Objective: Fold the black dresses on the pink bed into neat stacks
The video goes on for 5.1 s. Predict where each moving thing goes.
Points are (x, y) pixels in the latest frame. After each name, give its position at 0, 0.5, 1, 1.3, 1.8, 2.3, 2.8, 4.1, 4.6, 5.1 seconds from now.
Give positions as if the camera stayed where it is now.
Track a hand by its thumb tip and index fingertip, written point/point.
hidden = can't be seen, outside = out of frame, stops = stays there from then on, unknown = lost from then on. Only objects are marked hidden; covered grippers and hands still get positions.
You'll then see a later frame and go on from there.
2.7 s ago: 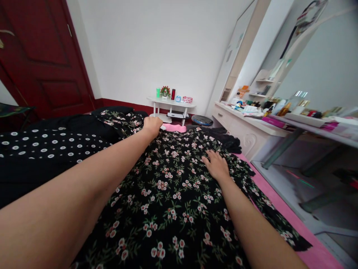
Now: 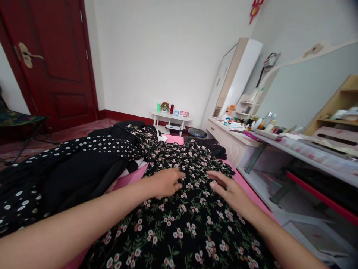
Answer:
black floral dress: (187, 194) (187, 194) (187, 194) (187, 194) (177, 187) (179, 189) (187, 193) (187, 183) (202, 180) (199, 180)
right hand: (211, 185)/(206, 174) (197, 163)/(199, 157) (185, 168)/(187, 160) (183, 173)/(183, 167) (184, 173)/(183, 168) (176, 178)/(170, 179) (179, 174)/(175, 171) (180, 148)/(180, 150) (190, 140)/(191, 142) (198, 155)/(198, 150)

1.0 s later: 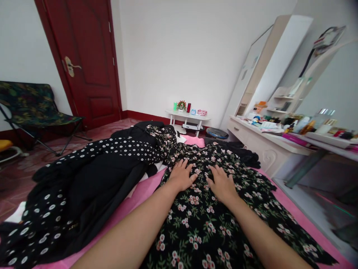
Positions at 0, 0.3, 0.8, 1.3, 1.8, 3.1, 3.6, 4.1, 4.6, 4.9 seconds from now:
black floral dress: (204, 193) (204, 193) (201, 200) (205, 205) (214, 211) (218, 201) (242, 204) (230, 196) (222, 190) (222, 188)
left hand: (198, 174)/(192, 164) (196, 175)/(192, 166) (159, 135)/(152, 126) (205, 118)/(205, 111) (183, 218)/(177, 204) outside outside (214, 187)/(211, 178) (212, 189)/(205, 175) (212, 188)/(205, 175)
right hand: (209, 176)/(210, 167) (207, 182)/(206, 175) (209, 182)/(206, 176) (200, 190)/(194, 190) (204, 186)/(198, 181) (202, 153)/(203, 155) (215, 144)/(217, 146) (223, 161)/(223, 155) (224, 164)/(226, 167) (235, 154)/(232, 151)

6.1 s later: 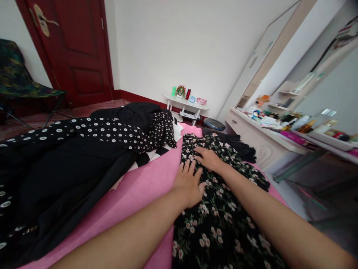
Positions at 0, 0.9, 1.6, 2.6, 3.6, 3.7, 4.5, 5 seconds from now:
black floral dress: (218, 191) (218, 191) (218, 191) (218, 194) (218, 196) (219, 198) (233, 213) (219, 195)
left hand: (207, 183)/(202, 169) (208, 204)/(204, 183) (217, 204)/(214, 183) (214, 187)/(208, 171) (210, 187)/(206, 172) (212, 187)/(206, 172) (201, 162)/(203, 173) (194, 163)/(196, 161)
right hand: (196, 154)/(193, 147) outside outside (255, 161)/(252, 166) (254, 194)/(252, 190) (260, 182)/(262, 185) outside (219, 178)/(219, 179)

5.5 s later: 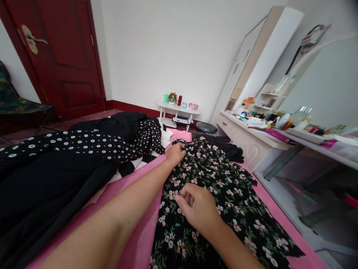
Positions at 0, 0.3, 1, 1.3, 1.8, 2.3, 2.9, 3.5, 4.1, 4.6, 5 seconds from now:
black floral dress: (210, 194) (209, 192) (208, 191) (208, 194) (205, 194) (208, 204) (208, 204) (208, 204) (210, 210) (208, 211) (209, 216)
left hand: (185, 152)/(183, 148) (187, 151)/(182, 152) (180, 148)/(179, 147) (178, 150)/(181, 147) (184, 146)/(184, 144) (180, 158)/(180, 145) (164, 240)/(183, 238) outside outside/(182, 241) (188, 197)/(182, 199) (215, 197)/(210, 200)
right hand: (179, 197)/(184, 202) (178, 202)/(182, 203) (182, 200)/(183, 206) (178, 204)/(180, 209) (174, 209)/(175, 210) (172, 206)/(176, 209) (223, 268)/(204, 263) outside (209, 205)/(210, 219) (219, 207)/(220, 209) (204, 227)/(205, 189)

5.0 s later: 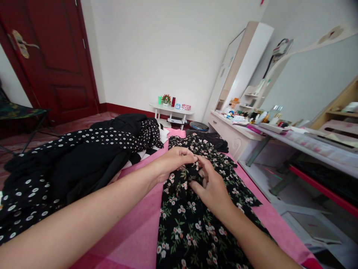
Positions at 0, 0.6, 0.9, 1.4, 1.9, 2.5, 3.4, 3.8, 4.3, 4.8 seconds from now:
black floral dress: (200, 188) (201, 188) (200, 188) (201, 188) (199, 187) (199, 183) (200, 179) (199, 177) (200, 177) (202, 178)
left hand: (199, 159)/(196, 162) (195, 152)/(192, 147) (186, 189)/(189, 162) (167, 191)/(176, 197) (176, 192)/(179, 178) (176, 168)/(180, 166) (173, 144)/(175, 143) (176, 139)/(176, 140) (176, 144)/(180, 139) (170, 152)/(171, 147)
right hand: (194, 182)/(194, 160) (195, 170)/(194, 164) (205, 164)/(201, 162) (210, 237)/(214, 240) (199, 183)/(201, 169) (188, 176)/(185, 177) (181, 175)/(178, 171) (182, 175)/(179, 178) (185, 173)/(181, 173) (189, 163)/(187, 161)

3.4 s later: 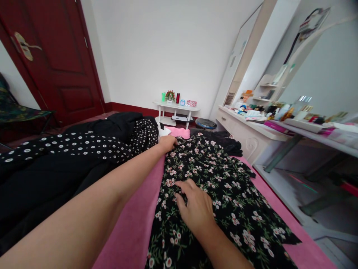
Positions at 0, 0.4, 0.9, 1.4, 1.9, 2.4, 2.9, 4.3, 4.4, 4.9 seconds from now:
black floral dress: (207, 191) (205, 189) (206, 189) (209, 189) (207, 193) (207, 193) (207, 193) (206, 216) (204, 231) (204, 226)
left hand: (173, 147)/(176, 145) (176, 141)/(177, 142) (177, 147)/(182, 140) (169, 157)/(170, 151) (172, 156)/(176, 152) (176, 155)/(176, 150) (180, 165)/(177, 155) (197, 193)/(204, 186) (199, 200)/(211, 197) (193, 190)/(202, 182)
right hand: (180, 193)/(176, 186) (181, 192)/(178, 196) (186, 190)/(181, 189) (191, 175)/(189, 172) (196, 165)/(195, 168) (196, 171)/(196, 168) (199, 249)/(187, 253) (252, 123)/(252, 121) (235, 127)/(232, 117) outside

